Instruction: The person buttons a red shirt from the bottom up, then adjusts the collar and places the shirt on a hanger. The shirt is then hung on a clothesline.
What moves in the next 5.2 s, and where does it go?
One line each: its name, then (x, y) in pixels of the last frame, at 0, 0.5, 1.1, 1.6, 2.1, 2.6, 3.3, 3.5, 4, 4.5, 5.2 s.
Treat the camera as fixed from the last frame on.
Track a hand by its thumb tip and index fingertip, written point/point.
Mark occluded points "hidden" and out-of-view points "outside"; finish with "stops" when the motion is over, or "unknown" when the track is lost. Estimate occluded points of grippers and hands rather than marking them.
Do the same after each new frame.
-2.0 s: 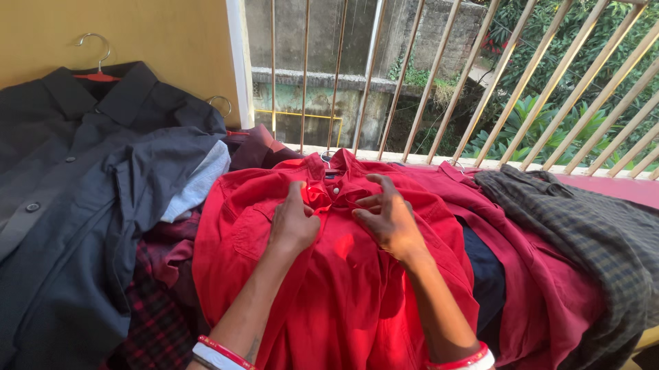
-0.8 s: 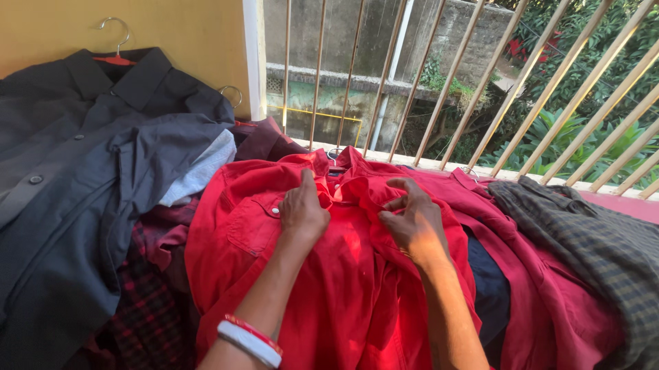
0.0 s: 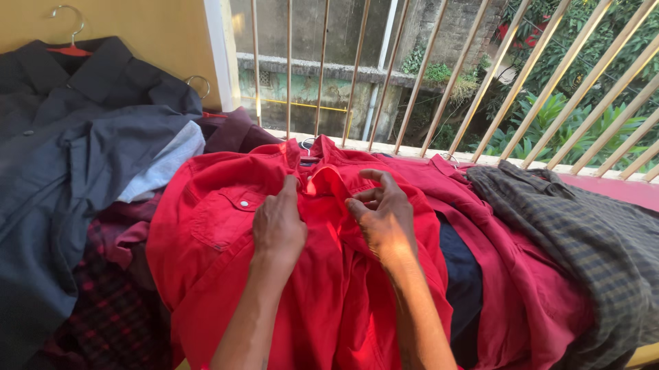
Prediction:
left hand: (292, 216)/(292, 187) (303, 210)/(290, 185) (312, 212)/(284, 198) (311, 210)/(285, 195) (312, 211)/(289, 202) (310, 208)/(290, 200) (312, 212)/(296, 201) (313, 212)/(295, 200) (316, 210)/(298, 198) (311, 204)/(285, 191) (319, 219)/(299, 193)
right hand: (349, 203)/(363, 175) (348, 217)/(351, 185) (326, 211)/(341, 175) (327, 212)/(345, 177) (327, 219)/(341, 190) (325, 213)/(339, 189) (326, 213)/(338, 188) (326, 215)/(337, 189) (329, 213)/(341, 194) (321, 213)/(333, 185) (338, 215)/(356, 205)

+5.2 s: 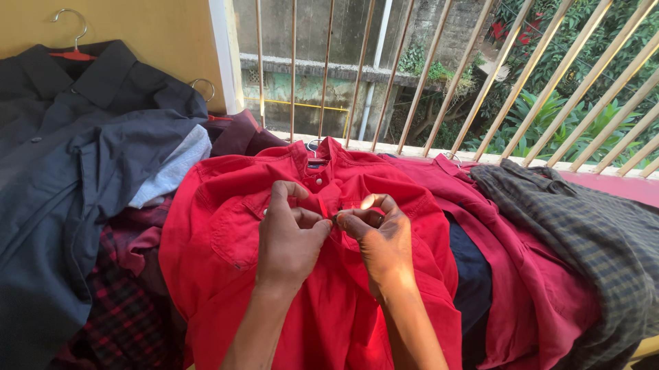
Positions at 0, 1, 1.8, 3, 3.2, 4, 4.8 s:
bright red button-up shirt on a hanger: (319, 257) (333, 256) (333, 255) (334, 204) (331, 219) (328, 234) (339, 261)
left hand: (325, 221)/(304, 196) (273, 201)/(252, 165) (249, 200)/(233, 159) (242, 103)/(231, 80) (258, 139)/(238, 114) (309, 193)/(294, 150) (304, 241)/(303, 204)
right hand: (343, 217)/(361, 206) (397, 204)/(400, 194) (394, 196)/(410, 171) (420, 134)/(424, 120) (402, 156)/(415, 137) (374, 212)/(374, 177) (411, 245)/(407, 213)

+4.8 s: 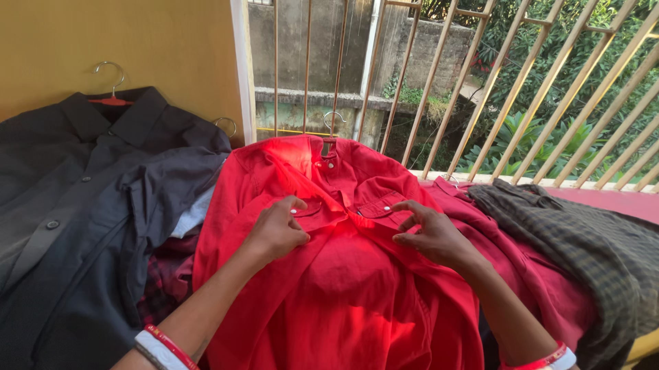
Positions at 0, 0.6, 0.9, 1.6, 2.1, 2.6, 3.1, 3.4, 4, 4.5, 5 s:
bright red button-up shirt on a hanger: (335, 255) (336, 263) (342, 266) (324, 273) (325, 229) (330, 221) (331, 222) (327, 227) (322, 236) (320, 232) (319, 231)
left hand: (304, 238)/(303, 207) (335, 263)/(337, 228) (333, 260)/(339, 230) (325, 201)/(307, 178) (341, 218)/(319, 200) (338, 211)/(317, 199) (336, 211)/(318, 200) (335, 209)/(317, 197) (336, 210)/(315, 193) (329, 210)/(311, 200) (330, 214)/(317, 203)
right hand: (396, 239)/(393, 212) (357, 262)/(356, 227) (368, 272)/(370, 242) (384, 235)/(393, 204) (360, 206)/(373, 183) (351, 211)/(360, 187) (354, 211)/(359, 192) (347, 212)/(359, 184) (344, 219)/(357, 189) (345, 218)/(359, 198) (344, 221)/(358, 199)

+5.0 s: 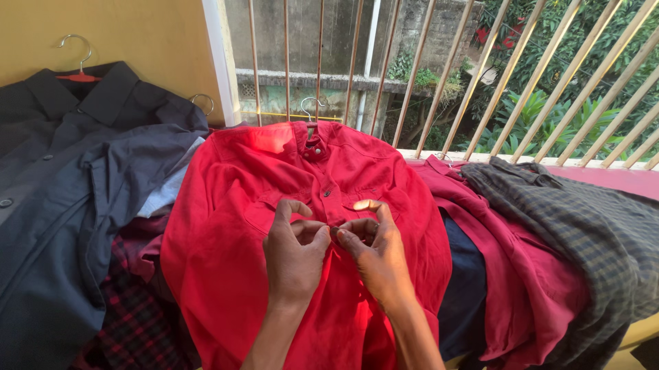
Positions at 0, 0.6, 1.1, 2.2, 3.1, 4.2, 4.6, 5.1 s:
left hand: (324, 227)/(309, 216) (328, 234)/(312, 208) (290, 210)/(289, 178) (295, 216)/(281, 175) (318, 241)/(318, 214) (304, 223)/(287, 206) (307, 220)/(292, 206) (306, 225)/(292, 213)
right hand: (340, 233)/(354, 209) (340, 232)/(351, 200) (347, 186)/(358, 157) (331, 239)/(337, 201) (368, 241)/(371, 212) (373, 232)/(375, 205) (376, 233)/(387, 194) (367, 231)/(381, 192)

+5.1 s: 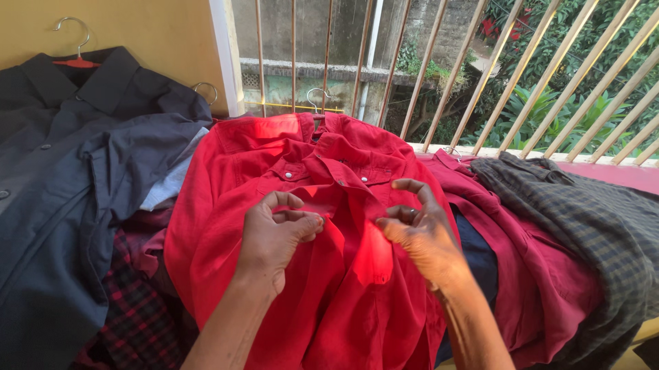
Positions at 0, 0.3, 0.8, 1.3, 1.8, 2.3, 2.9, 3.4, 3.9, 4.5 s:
bright red button-up shirt on a hanger: (315, 241) (317, 240) (321, 241) (319, 242) (320, 241) (320, 241) (315, 243) (318, 240) (299, 242) (298, 237)
left hand: (317, 218)/(302, 205) (329, 229)/(315, 211) (333, 230)/(319, 219) (336, 233)/(320, 221) (338, 232)/(327, 220) (344, 229)/(326, 211) (342, 234)/(327, 209) (336, 235)/(326, 212) (353, 231)/(346, 207) (370, 211)/(369, 182)
right hand: (379, 225)/(393, 187) (352, 236)/(374, 190) (347, 239)/(373, 192) (356, 234)/(375, 195) (352, 237)/(370, 199) (347, 237)/(367, 198) (341, 242)/(360, 198) (349, 241)/(370, 198) (369, 235)/(394, 205) (369, 232)/(393, 194)

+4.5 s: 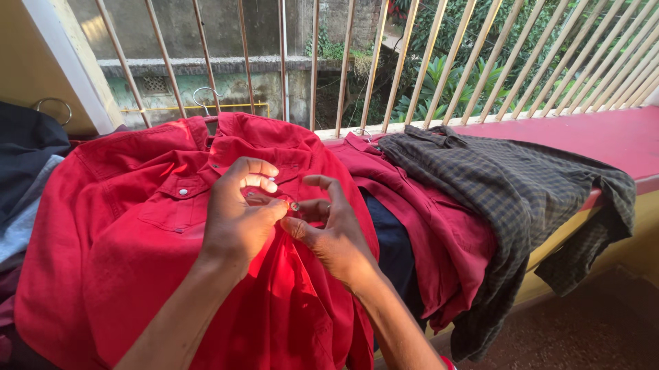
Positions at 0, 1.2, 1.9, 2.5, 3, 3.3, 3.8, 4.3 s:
bright red button-up shirt on a hanger: (211, 247) (219, 248) (214, 249) (218, 247) (221, 248) stops
left hand: (283, 204)/(277, 175) (280, 230)/(270, 187) (281, 225)/(278, 180) (271, 213)/(263, 172) (221, 186)/(221, 142) (222, 163)/(222, 134) (230, 198)/(224, 151) (271, 219)/(254, 177)
right hand: (285, 225)/(306, 184) (289, 217)/(305, 176) (291, 219)/(304, 172) (283, 232)/(294, 177) (282, 168)/(302, 123) (285, 150)/(304, 118) (292, 188)/(303, 153) (310, 195)/(318, 162)

